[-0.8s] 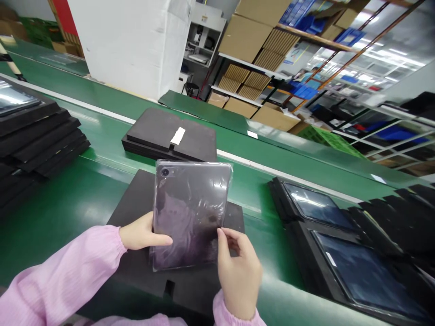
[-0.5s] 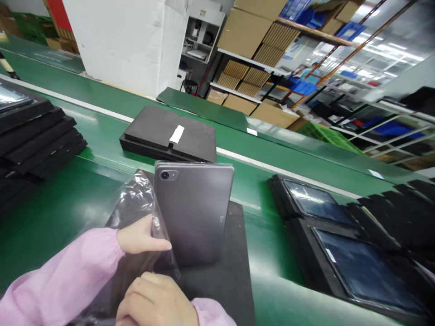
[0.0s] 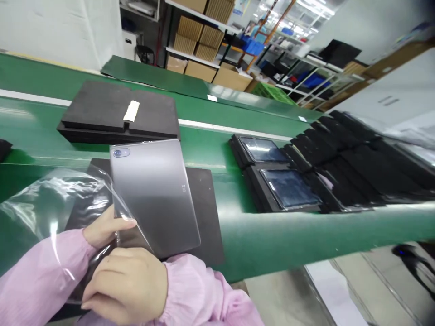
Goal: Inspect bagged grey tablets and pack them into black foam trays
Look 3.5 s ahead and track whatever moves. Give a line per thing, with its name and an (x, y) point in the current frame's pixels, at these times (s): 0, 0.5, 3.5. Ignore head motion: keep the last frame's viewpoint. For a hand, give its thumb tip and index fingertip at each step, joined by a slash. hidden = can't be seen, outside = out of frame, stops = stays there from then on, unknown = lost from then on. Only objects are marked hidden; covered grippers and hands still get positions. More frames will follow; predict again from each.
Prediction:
grey tablet: (155, 197) (152, 197) (188, 211)
clear plastic wrap: (68, 222) (128, 191) hidden
left hand: (139, 219)/(147, 207) (140, 219)/(140, 210) (106, 228)/(116, 206)
right hand: (67, 309)/(84, 296) (141, 247)/(144, 250) (137, 244)/(140, 221)

